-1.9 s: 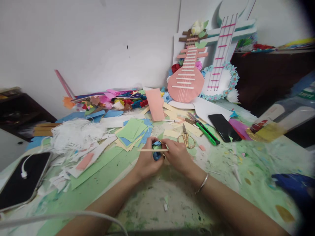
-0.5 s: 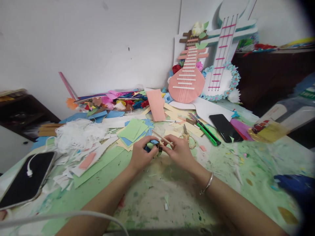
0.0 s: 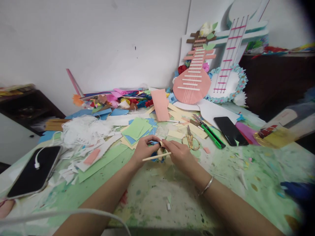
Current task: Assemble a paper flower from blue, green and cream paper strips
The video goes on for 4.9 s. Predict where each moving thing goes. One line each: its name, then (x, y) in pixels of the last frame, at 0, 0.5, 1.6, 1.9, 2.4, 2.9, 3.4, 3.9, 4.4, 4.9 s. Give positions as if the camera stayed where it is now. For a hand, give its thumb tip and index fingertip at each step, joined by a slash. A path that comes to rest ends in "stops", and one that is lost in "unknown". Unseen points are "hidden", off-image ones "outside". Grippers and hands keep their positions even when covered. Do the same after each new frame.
blue, green and cream paper flower: (158, 152) (162, 165) (164, 165) (165, 165) (162, 158) (164, 154) (162, 153) (163, 156) (163, 153) (157, 146)
thin wooden stick: (157, 157) (158, 148) (163, 147) (166, 146) (160, 140) (157, 148) (161, 143) (161, 143) (164, 142) (159, 135)
left hand: (160, 144)/(162, 143) (161, 153)/(160, 156) (162, 152)/(163, 153) (164, 153)/(166, 152) (162, 148)/(164, 148) (163, 147)/(162, 149) (161, 145)/(163, 146) (163, 148)/(163, 151) (165, 145)/(163, 142) (160, 145)/(161, 132)
right hand: (166, 149)/(160, 142) (167, 150)/(161, 151) (168, 148)/(163, 150) (168, 149)/(164, 152) (168, 149)/(167, 152) (167, 149)/(168, 149) (167, 148)/(165, 147) (168, 149)/(171, 156) (169, 145)/(166, 148) (170, 142)/(163, 133)

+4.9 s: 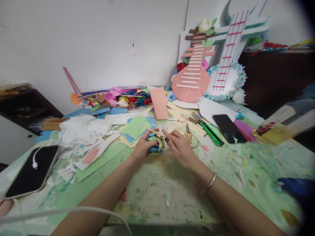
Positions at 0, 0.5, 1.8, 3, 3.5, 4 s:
blue, green and cream paper flower: (156, 144) (157, 147) (159, 157) (163, 152) (168, 157) (165, 156)
thin wooden stick: (157, 133) (155, 138) (167, 133) (170, 130) (172, 129) (171, 127)
left hand: (159, 143)/(160, 130) (160, 143)/(158, 131) (167, 154)/(162, 147) (166, 150)/(164, 146) (164, 154)/(165, 150) (160, 151)/(163, 149)
right hand: (168, 140)/(162, 132) (165, 145)/(159, 137) (165, 142)/(165, 147) (168, 139)/(172, 144) (169, 140)/(168, 143) (166, 145)/(166, 143)

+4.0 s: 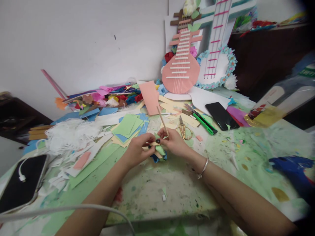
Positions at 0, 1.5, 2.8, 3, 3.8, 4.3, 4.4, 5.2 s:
thin wooden stick: (162, 121) (166, 122) (162, 125) (160, 127) (160, 125) (161, 127) (160, 123) (161, 122)
left hand: (153, 146)/(155, 145) (157, 143)/(160, 140) (154, 145)/(156, 143) (155, 146)/(150, 149) (154, 146)/(150, 150) (153, 143)/(151, 148) (154, 145)/(152, 150) (153, 141)/(155, 142)

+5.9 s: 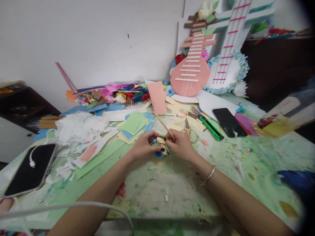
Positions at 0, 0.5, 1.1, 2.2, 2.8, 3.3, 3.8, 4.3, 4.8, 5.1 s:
blue, green and cream paper flower: (160, 147) (160, 149) (161, 147) (157, 144) (159, 148) (154, 153) (156, 155) (157, 154) (157, 153) (158, 151)
thin wooden stick: (164, 126) (166, 126) (163, 133) (163, 124) (156, 130) (150, 135) (149, 136) (149, 138) (146, 138) (151, 135)
left hand: (165, 148)/(163, 140) (165, 152)/(165, 145) (166, 150)/(167, 142) (163, 145)/(163, 140) (161, 141)/(163, 140) (161, 137)/(162, 139) (160, 138)/(159, 140) (162, 139)/(160, 139) (161, 140)/(155, 136) (149, 129)/(153, 126)
right hand: (169, 140)/(169, 142) (168, 141)/(168, 143) (169, 138)/(170, 143) (168, 133)/(166, 135) (168, 137)/(159, 136) (162, 141)/(157, 137) (162, 141)/(158, 141) (163, 140)/(161, 140) (163, 141)/(156, 137) (165, 139)/(158, 138)

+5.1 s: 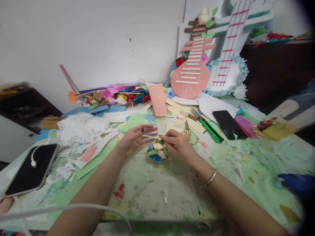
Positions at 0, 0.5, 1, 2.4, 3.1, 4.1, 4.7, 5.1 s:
blue, green and cream paper flower: (157, 152) (158, 154) (159, 157) (154, 158) (157, 160) (163, 145) (163, 145) (170, 155)
thin wooden stick: (151, 136) hidden hidden hidden hidden (163, 127) (156, 135) (167, 140)
left hand: (149, 131)/(154, 127) (160, 142)/(163, 142) (157, 143)/(160, 145) (155, 144)/(159, 145) (161, 148)/(160, 146) (155, 137)/(161, 135) (157, 138)/(157, 136) (165, 146)/(164, 142)
right hand: (165, 141)/(158, 139) (163, 143)/(159, 142) (162, 144)/(162, 145) (165, 143)/(164, 147) (167, 148)/(167, 151) (172, 132)/(168, 123) (161, 146)/(158, 137) (165, 141)/(166, 142)

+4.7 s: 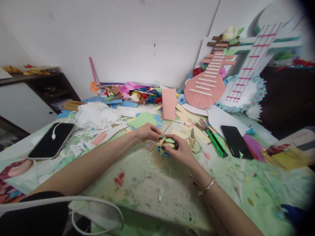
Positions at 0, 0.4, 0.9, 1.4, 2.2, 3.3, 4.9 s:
blue, green and cream paper flower: (167, 146) (172, 157) (172, 156) (173, 156) (171, 154) (171, 152) hidden
thin wooden stick: (162, 136) (171, 142) (174, 141) (181, 138) (182, 138) (185, 140) hidden
left hand: (162, 138)/(162, 136) (169, 147)/(169, 143) (168, 147)/(166, 152) (169, 145)/(165, 150) (167, 148)/(163, 146) (163, 144)/(169, 148) (174, 154)/(171, 135)
right hand: (165, 146)/(164, 138) (170, 142)/(171, 144) (170, 142)/(171, 142) (171, 144)/(172, 142) (171, 143)/(169, 142) (172, 143)/(173, 141) unknown

